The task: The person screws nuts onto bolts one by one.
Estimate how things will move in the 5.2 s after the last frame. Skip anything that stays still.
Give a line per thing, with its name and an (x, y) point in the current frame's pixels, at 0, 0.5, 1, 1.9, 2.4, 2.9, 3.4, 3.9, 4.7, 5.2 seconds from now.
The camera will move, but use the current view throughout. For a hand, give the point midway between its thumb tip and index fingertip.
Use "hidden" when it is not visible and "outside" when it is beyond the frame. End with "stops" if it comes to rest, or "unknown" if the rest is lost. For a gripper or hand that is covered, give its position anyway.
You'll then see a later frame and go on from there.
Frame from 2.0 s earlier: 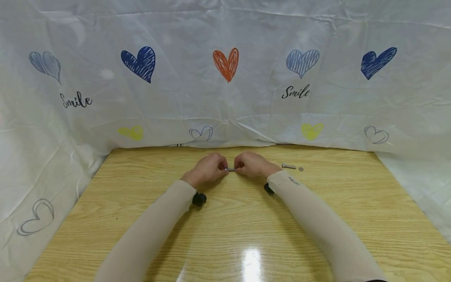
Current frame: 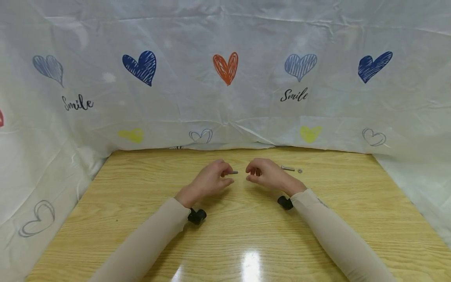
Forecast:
left hand: (220, 177) (231, 178) (241, 179) (252, 177) (257, 174) (263, 172) (266, 171) (270, 168) (269, 169) (268, 173)
right hand: (233, 174) (241, 176) (249, 178) (266, 175) (274, 173) (279, 169) (284, 167) (287, 168) (283, 171) (284, 173)

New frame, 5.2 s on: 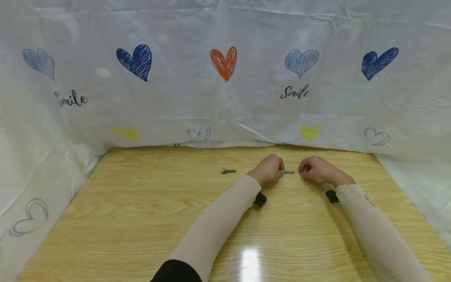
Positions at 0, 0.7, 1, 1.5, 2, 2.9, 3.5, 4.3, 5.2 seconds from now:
silver bolt: (288, 172) (289, 175) (289, 175) (289, 175) (286, 176) (272, 177) (260, 176) (249, 179) (243, 176)
small silver hex nut: (301, 173) (301, 173) (302, 173) (301, 171) (297, 172) (287, 174) (277, 175) (261, 179) (252, 175)
left hand: (268, 172) (269, 171) (269, 172) (269, 173) (266, 174) (253, 176) (242, 176) (231, 179) (224, 176)
right hand: (284, 173) (286, 172) (286, 171) (285, 171) (281, 171) (270, 171) (261, 173) (246, 177) (237, 174)

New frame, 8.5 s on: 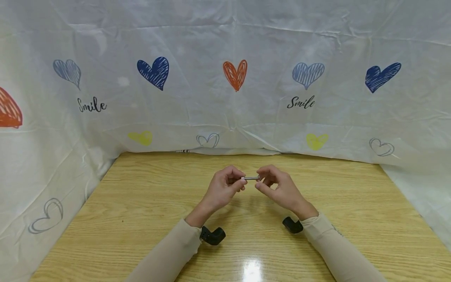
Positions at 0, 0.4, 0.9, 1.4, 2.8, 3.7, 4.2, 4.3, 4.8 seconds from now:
silver bolt: (251, 179) (251, 178) (250, 178) (250, 177) (250, 175) (251, 178) (257, 183) (257, 183) (273, 199)
small silver hex nut: (259, 179) (258, 178) (258, 179) (258, 178) (259, 176) (259, 178) (264, 183) (264, 183) (278, 197)
left hand: (232, 178) (232, 178) (232, 178) (232, 178) (232, 176) (233, 177) (238, 184) (238, 184) (252, 203)
right hand: (243, 178) (243, 180) (243, 180) (241, 179) (243, 179) (243, 180) (247, 184) (248, 185) (261, 201)

